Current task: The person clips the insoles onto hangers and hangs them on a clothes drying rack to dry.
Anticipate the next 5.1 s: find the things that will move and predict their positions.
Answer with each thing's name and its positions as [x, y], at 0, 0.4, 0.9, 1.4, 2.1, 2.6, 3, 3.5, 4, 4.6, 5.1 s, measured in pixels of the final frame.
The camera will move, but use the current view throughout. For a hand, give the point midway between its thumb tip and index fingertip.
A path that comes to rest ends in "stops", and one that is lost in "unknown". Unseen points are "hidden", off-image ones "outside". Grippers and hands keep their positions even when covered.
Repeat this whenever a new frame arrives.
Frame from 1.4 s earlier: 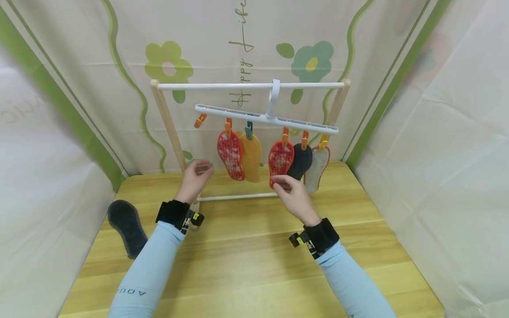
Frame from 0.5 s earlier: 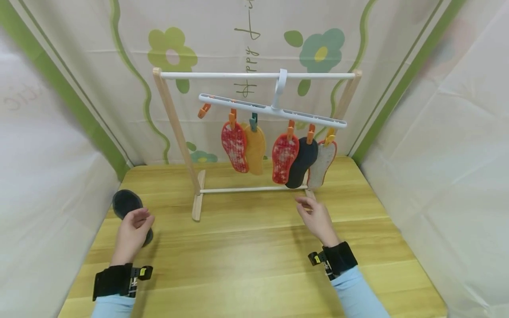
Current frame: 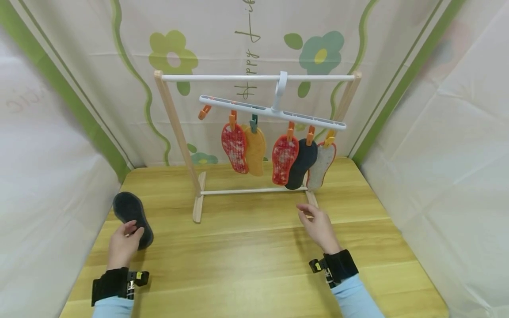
dark navy insole: [134, 219] [133, 220] [134, 216] [137, 216] [152, 206] [161, 203] [168, 195] [187, 200] [198, 199] [201, 196] [201, 197]
left hand: [133, 225] [124, 220] [124, 214] [129, 214] [144, 202] [154, 193] [167, 192] [185, 195] [195, 193] [201, 191] [201, 191]
right hand: [299, 211] [299, 214] [299, 216] [300, 217] [300, 217] [298, 213] [291, 205] [280, 181] [250, 149] [209, 126] [202, 112]

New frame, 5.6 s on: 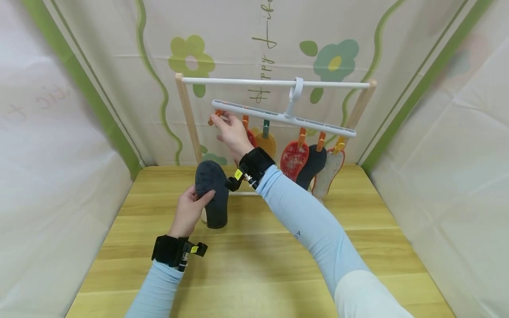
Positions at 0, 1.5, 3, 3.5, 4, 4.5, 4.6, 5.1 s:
dark navy insole: [212, 193] [215, 185] [212, 183] [213, 181] [211, 177] [213, 178] stops
white clip hanger with insoles: [284, 118] [287, 123] [270, 120] stops
left hand: [210, 187] [213, 180] [210, 174] stops
right hand: [212, 111] [215, 132] [204, 135] [205, 136] [204, 135] [208, 140] [210, 142] [226, 153]

